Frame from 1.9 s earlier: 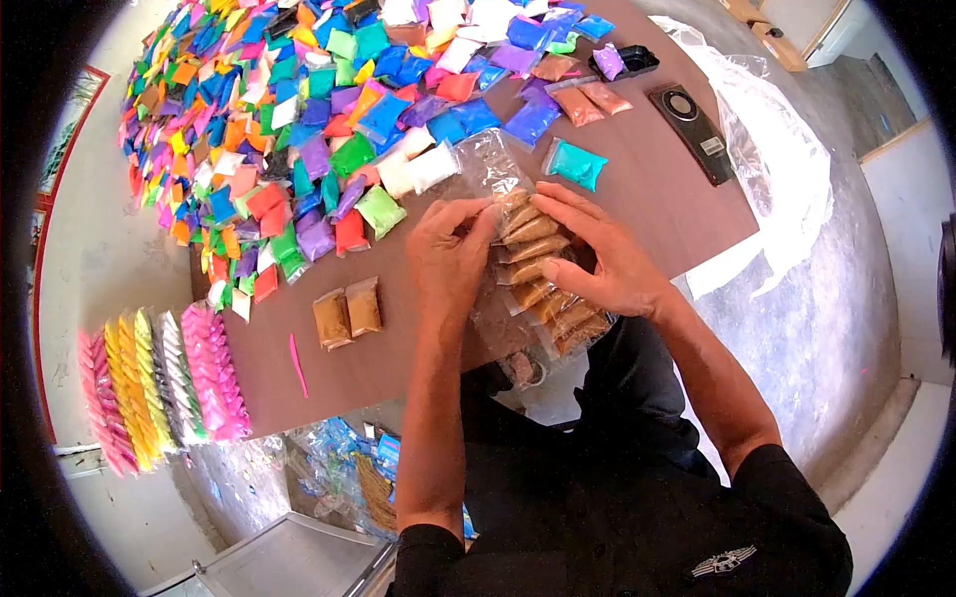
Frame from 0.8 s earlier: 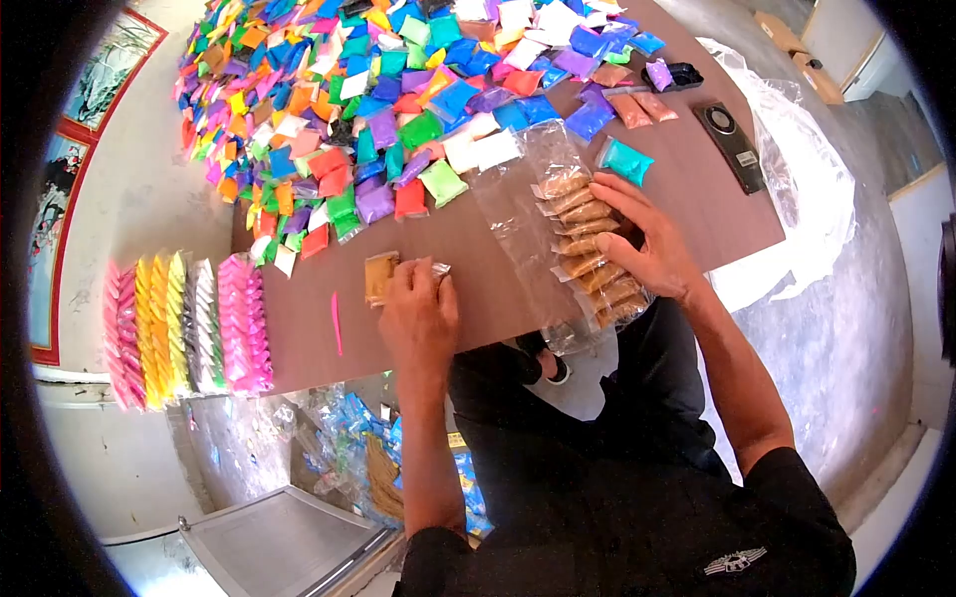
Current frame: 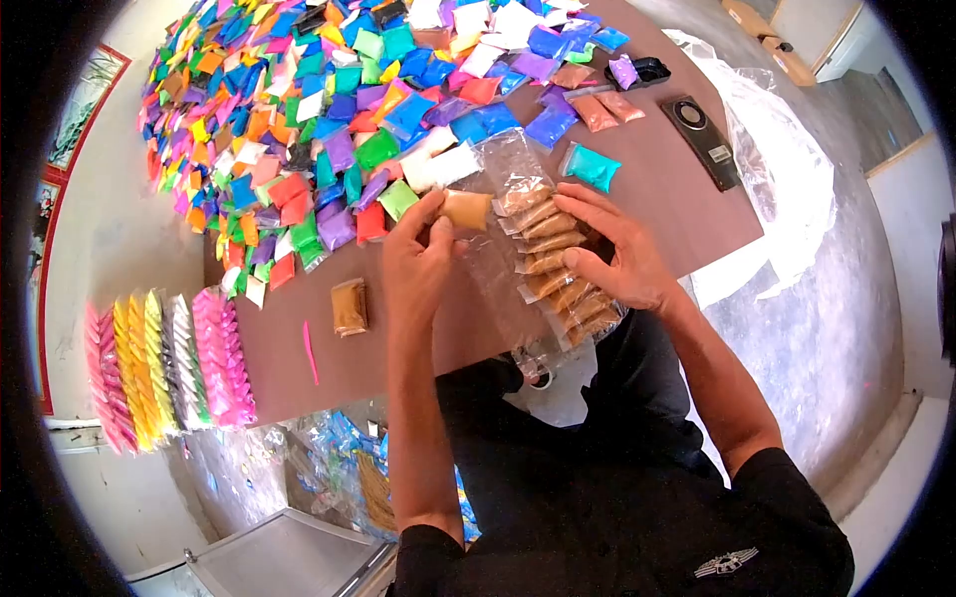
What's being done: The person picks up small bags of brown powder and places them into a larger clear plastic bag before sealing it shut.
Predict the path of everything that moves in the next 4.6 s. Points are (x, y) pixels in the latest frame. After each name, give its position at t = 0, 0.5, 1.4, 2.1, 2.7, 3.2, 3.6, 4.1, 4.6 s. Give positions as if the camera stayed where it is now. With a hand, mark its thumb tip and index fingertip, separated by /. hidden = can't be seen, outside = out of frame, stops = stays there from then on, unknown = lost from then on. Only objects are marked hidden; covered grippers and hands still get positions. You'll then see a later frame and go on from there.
small bag of brown powder: (466, 209) (524, 186) (522, 184) (522, 184) hidden hidden hidden hidden hidden
small bag of brown powder: (351, 306) (351, 306) (360, 299) (427, 234) (489, 179) (496, 170) (517, 167) (513, 160) (513, 160)
left hand: (445, 215)/(442, 194) (501, 191)/(496, 182) (380, 283)/(361, 273) (407, 239)/(394, 207) (478, 178)/(465, 169) (486, 173)/(469, 168) (497, 172)/(483, 163) (447, 227)/(423, 211) (374, 315)/(343, 305)

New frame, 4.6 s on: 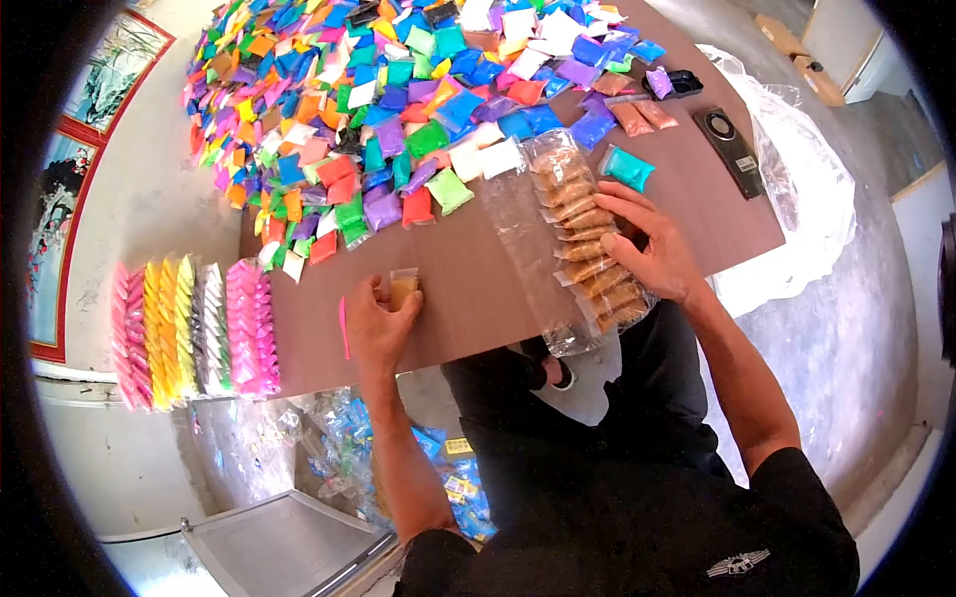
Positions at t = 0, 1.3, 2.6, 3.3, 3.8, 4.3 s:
large clear plastic bag of brown packets: hidden (578, 233) (578, 226) (571, 237) (483, 271) (485, 268)
small bag of brown powder: (403, 288) (519, 167) (557, 146) hidden hidden hidden
left hand: (414, 293)/(384, 282) (497, 187)/(496, 177) (525, 157)/(529, 144) (547, 337)/(516, 304) (431, 352)/(400, 316) (388, 316)/(378, 303)

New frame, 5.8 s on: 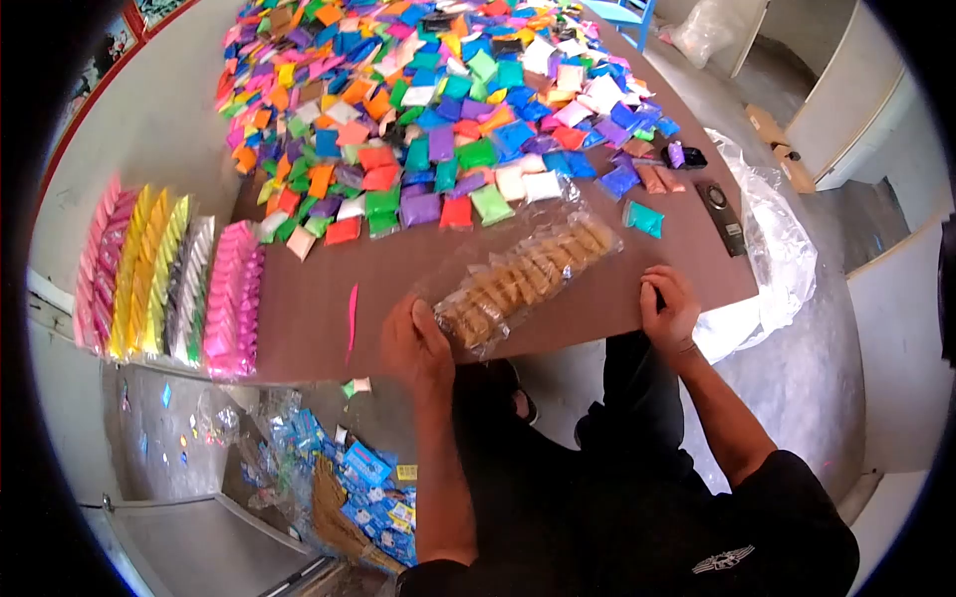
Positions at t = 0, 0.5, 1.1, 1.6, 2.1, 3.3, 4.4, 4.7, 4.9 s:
large clear plastic bag of brown packets: (523, 273) (519, 279) (530, 273) (537, 270) (543, 270) (550, 261) (566, 266) stops
left hand: (420, 307)/(414, 298) (426, 312)/(420, 300) (437, 316)/(425, 298) (504, 338)/(454, 284) (515, 333)/(466, 272) (550, 312)/(506, 253) (593, 281)/(561, 229) (599, 281)/(571, 237) (609, 269)/(582, 230)

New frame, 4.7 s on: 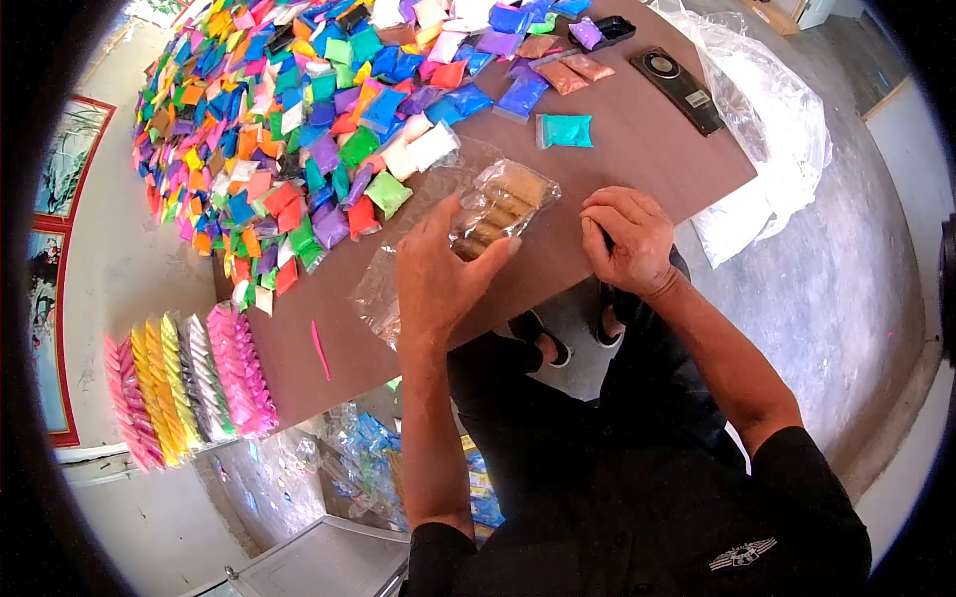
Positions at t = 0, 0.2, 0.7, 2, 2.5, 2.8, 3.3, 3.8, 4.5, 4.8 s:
large clear plastic bag of brown packets: (466, 242) (469, 239) (475, 258) (445, 286) (450, 276) (443, 283) (446, 278) (458, 279) (473, 268) (471, 268)
left hand: (508, 243)/(460, 202) (518, 222)/(472, 187) (518, 211)/(496, 191) (389, 314)/(375, 304) (403, 296)/(393, 282) (423, 284)/(422, 274) stops
right hand: (590, 219)/(591, 216) (592, 220)/(593, 216) (590, 219)/(591, 216) (484, 219)/(484, 211) (491, 214)/(485, 205) (447, 268)/(426, 248) (438, 265)/(439, 257) (440, 269)/(446, 264) (507, 227)/(491, 212) (471, 277)/(453, 253)

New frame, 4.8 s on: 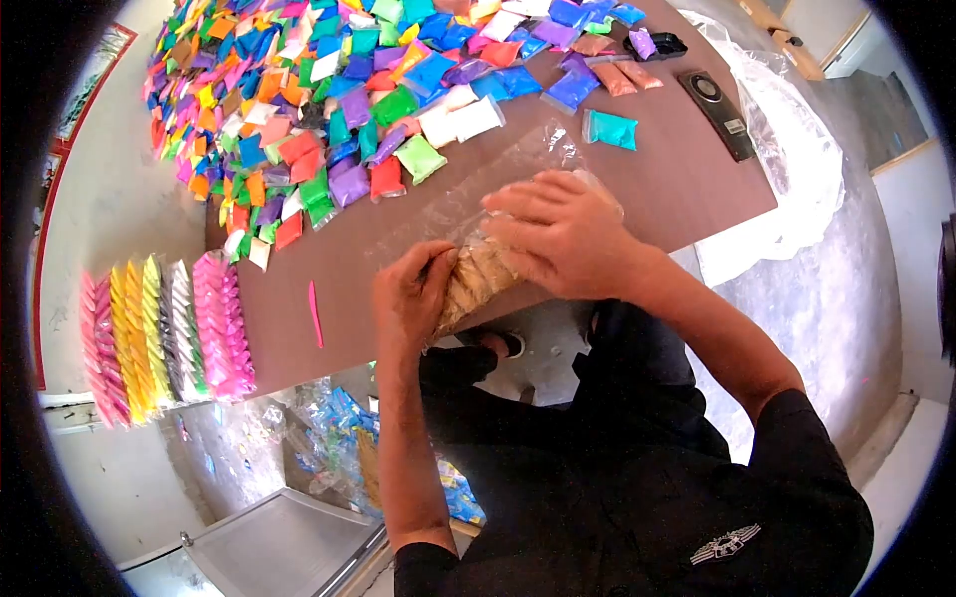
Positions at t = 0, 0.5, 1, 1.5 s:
left hand: (451, 254)/(448, 248) (445, 251)/(444, 247) (435, 249)/(432, 243) (392, 250)/(372, 236)
right hand: (511, 255)/(497, 227) (502, 272)/(489, 227) (479, 305)/(467, 259) (479, 320)/(467, 260)

